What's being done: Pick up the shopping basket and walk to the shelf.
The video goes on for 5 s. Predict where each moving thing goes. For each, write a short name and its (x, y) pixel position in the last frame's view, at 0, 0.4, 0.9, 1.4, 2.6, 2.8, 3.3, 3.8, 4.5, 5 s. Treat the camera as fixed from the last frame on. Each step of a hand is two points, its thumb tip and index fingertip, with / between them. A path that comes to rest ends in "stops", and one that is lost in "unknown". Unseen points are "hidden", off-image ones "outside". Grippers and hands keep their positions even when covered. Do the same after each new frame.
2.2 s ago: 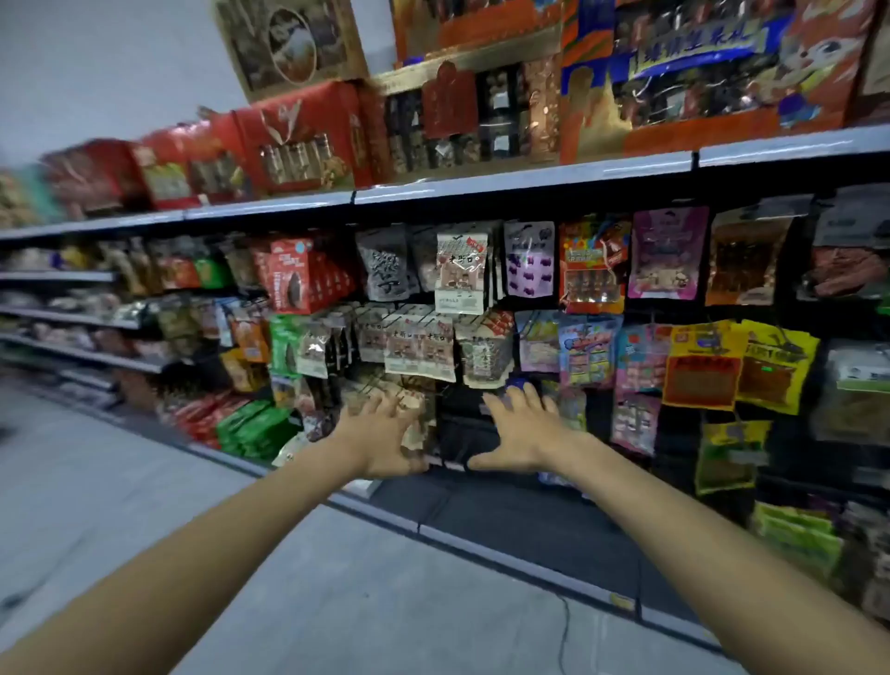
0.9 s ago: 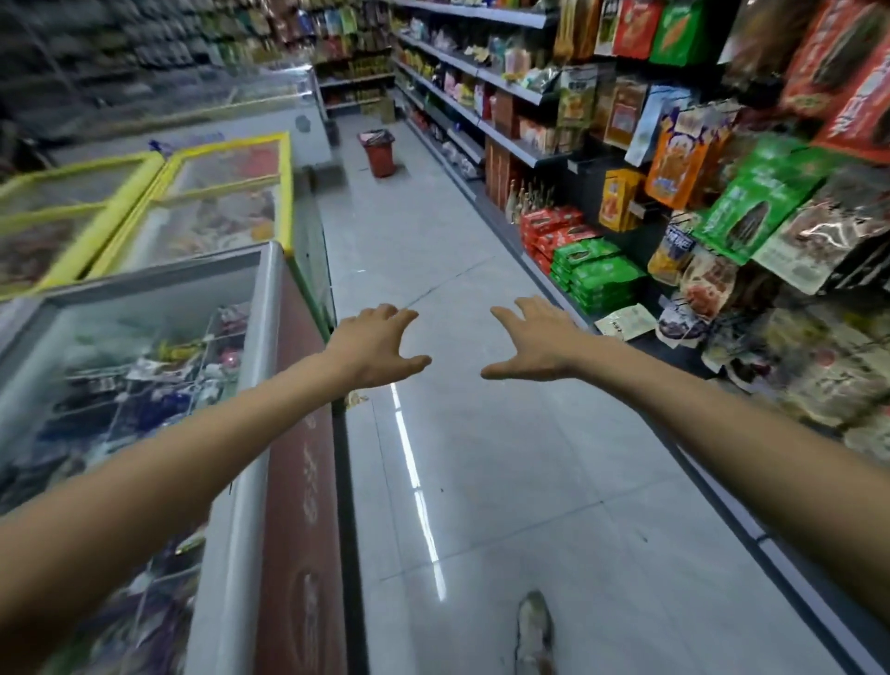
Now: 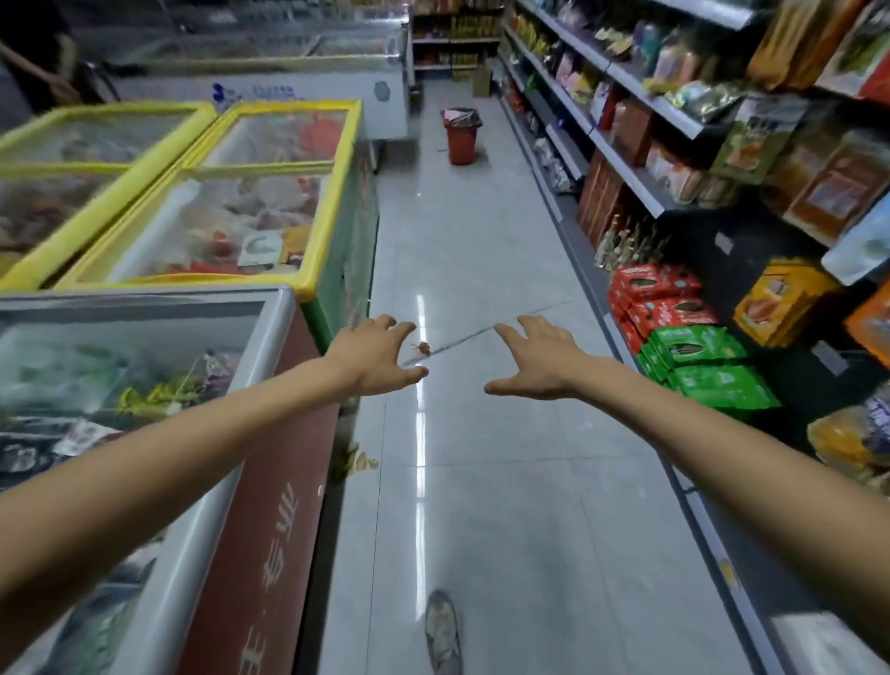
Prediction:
left hand: (427, 368)/(412, 320) (414, 241)/(405, 212) (451, 148)/(441, 130) (449, 103)/(442, 86) (439, 41)/(436, 35) (438, 42)/(435, 35) (444, 27)/(442, 23) (462, 29)/(458, 26) (463, 43)/(456, 46) (465, 73)/(458, 77)
right hand: (485, 384)/(501, 319) (469, 251)/(484, 215) (491, 153)/(502, 131) (471, 106)/(479, 84) (456, 49)/(461, 36) (455, 49)/(460, 37) (462, 36)/(469, 25) (478, 30)/(482, 24) (475, 42)/(472, 39) (473, 62)/(469, 64)

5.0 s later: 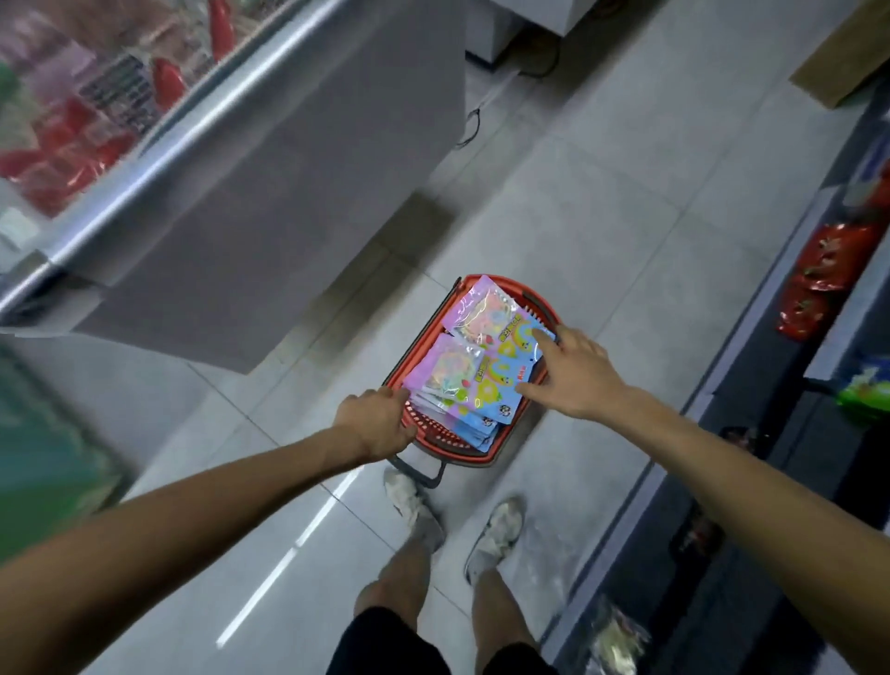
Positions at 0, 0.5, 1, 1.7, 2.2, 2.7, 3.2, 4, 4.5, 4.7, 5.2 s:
red shopping basket: (473, 373) (473, 373) (481, 374) (480, 386) (424, 424) (233, 498) outside outside outside hidden hidden
blue and pink marshmallow snack bag: (469, 380) (469, 380) (475, 383) (473, 396) (403, 438) (177, 546) outside hidden hidden hidden hidden
left hand: (420, 421)/(403, 395) (422, 413)/(406, 417) (426, 420)/(421, 429) (408, 435)/(409, 437) (309, 473)/(311, 482) outside outside unknown
right hand: (512, 382)/(535, 326) (507, 352)/(527, 316) (515, 311)/(529, 278) (525, 324)/(534, 309) (488, 339)/(495, 335) (239, 363)/(264, 353) outside unknown

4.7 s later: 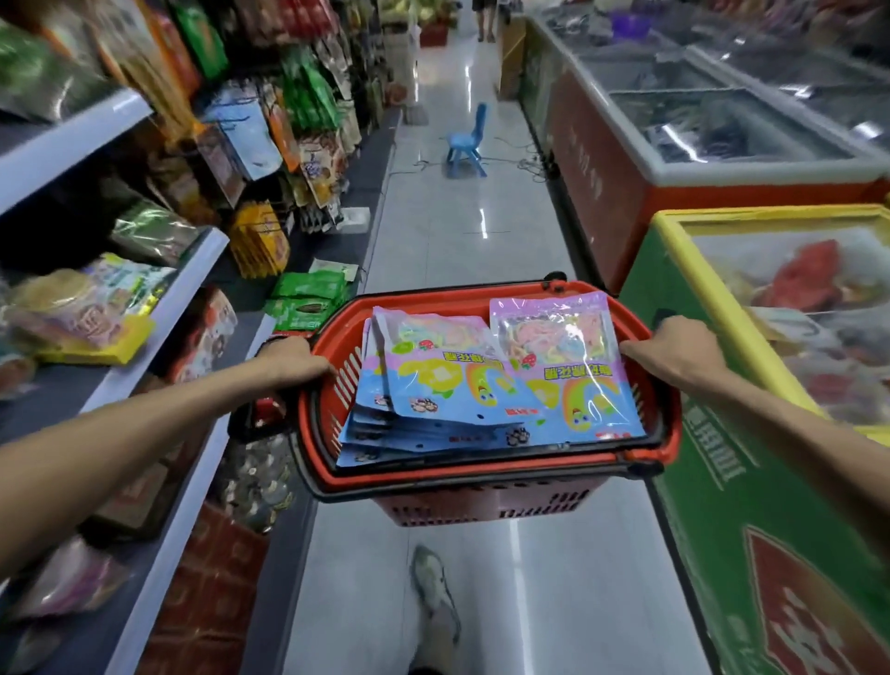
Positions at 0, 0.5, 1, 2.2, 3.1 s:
red shopping basket: (487, 399) (446, 259) (452, 188) (459, 101) (443, 70)
blue and pink marshmallow snack bag: (452, 367) (418, 236) (432, 173) (449, 92) (436, 64)
left hand: (339, 370)/(315, 380) (346, 237)/(330, 242) (378, 175)/(363, 169) (413, 89)/(404, 90) (409, 64)/(401, 69)
right hand: (624, 346)/(652, 361) (541, 216)/(562, 228) (525, 160)/(537, 165) (504, 83)/(511, 86) (474, 50)/(480, 53)

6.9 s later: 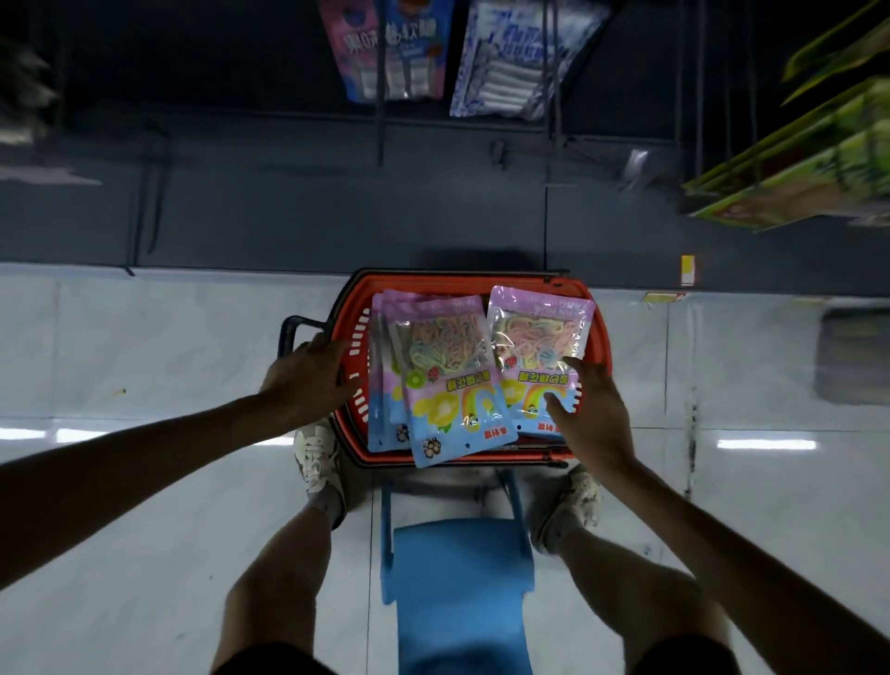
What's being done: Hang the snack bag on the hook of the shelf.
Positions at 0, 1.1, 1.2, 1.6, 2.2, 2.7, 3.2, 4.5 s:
red shopping basket: (470, 369) (470, 369) (470, 369) (470, 369) (470, 369) (470, 369) (470, 369) (449, 365)
left hand: (360, 376)/(348, 337) (423, 344)/(425, 319) (413, 347)/(412, 319) (402, 362)/(397, 332) (416, 352)/(411, 321) (403, 369)/(402, 333) (396, 360)/(391, 323) (335, 325)/(317, 289)
right hand: (548, 398)/(566, 361) (496, 360)/(498, 331) (499, 373)/(501, 344) (508, 397)/(513, 368) (496, 379)/(509, 352) (500, 392)/(513, 365) (519, 392)/(528, 357) (576, 334)/(582, 344)

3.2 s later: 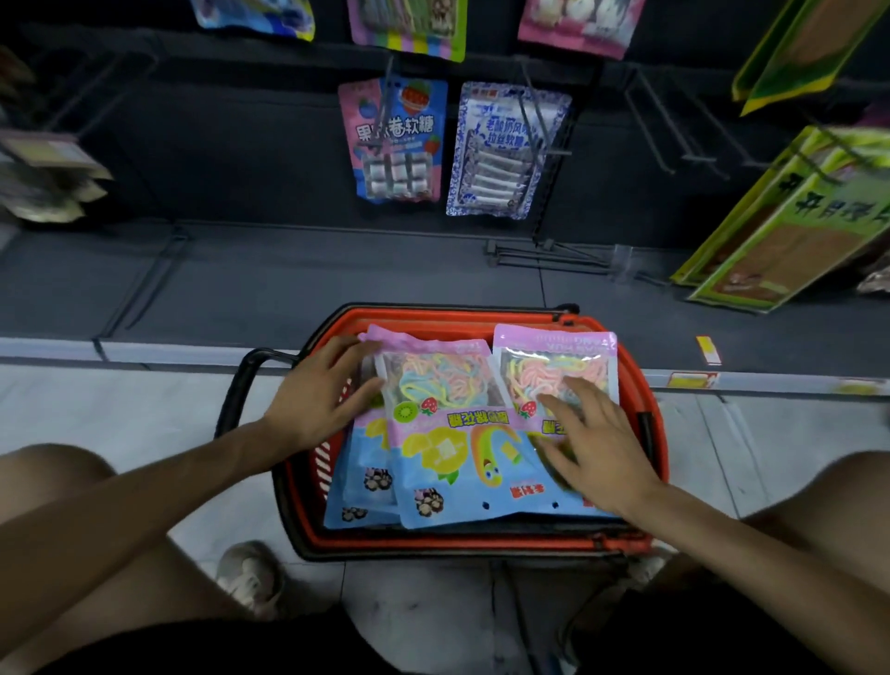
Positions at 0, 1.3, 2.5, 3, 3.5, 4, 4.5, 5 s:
red shopping basket: (470, 431) (447, 408) (458, 401) stops
blue and pink marshmallow snack bag: (456, 431) (456, 431) (443, 396) (429, 387) (464, 350) (467, 326) (448, 258) (405, 153)
left hand: (377, 379)/(375, 344) (309, 360)/(295, 316) (406, 336)/(372, 347) (390, 318)/(364, 336) (419, 320)/(393, 270) (457, 329)/(465, 254) (441, 261)/(423, 239) (391, 199)/(350, 156)
right hand: (542, 439)/(547, 402) (602, 378)/(612, 394) (488, 404)/(484, 377) (469, 373)/(473, 383) (497, 313)/(492, 308) (489, 300)/(468, 290) (513, 276)/(540, 244) (463, 226)/(473, 196)

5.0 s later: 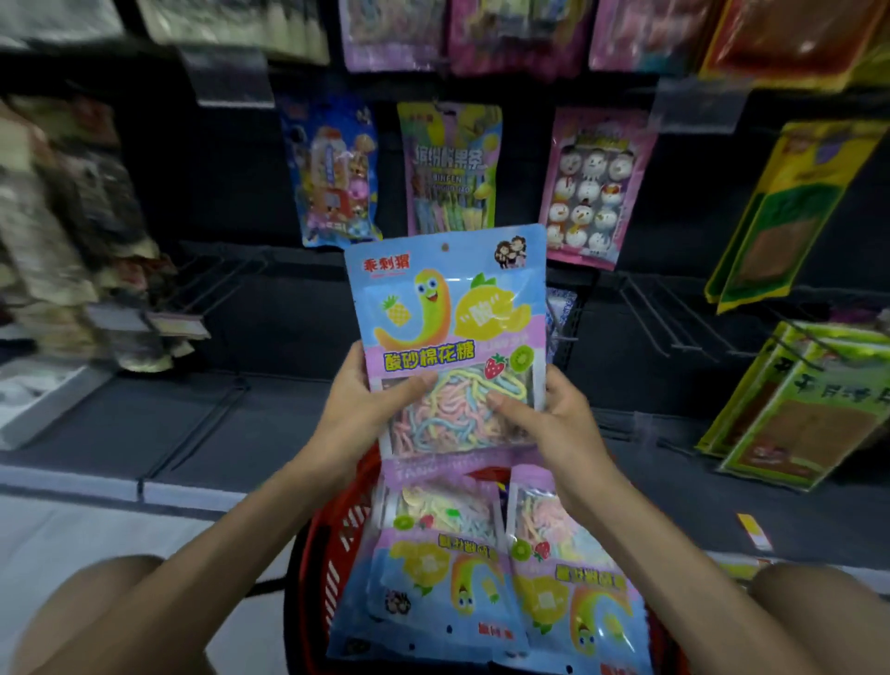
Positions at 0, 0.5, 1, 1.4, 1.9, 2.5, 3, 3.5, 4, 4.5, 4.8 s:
blue and pink marshmallow snack bag: (452, 352) (393, 232) (357, 30) outside outside outside outside outside outside outside outside
left hand: (437, 381)/(408, 348) (363, 269)/(337, 225) (332, 81)/(279, 6) outside outside outside outside outside outside outside (390, 28)/outside
right hand: (492, 402)/(501, 379) (439, 261)/(450, 240) (403, 57)/(439, 26) outside outside outside outside outside outside outside (434, 31)/outside

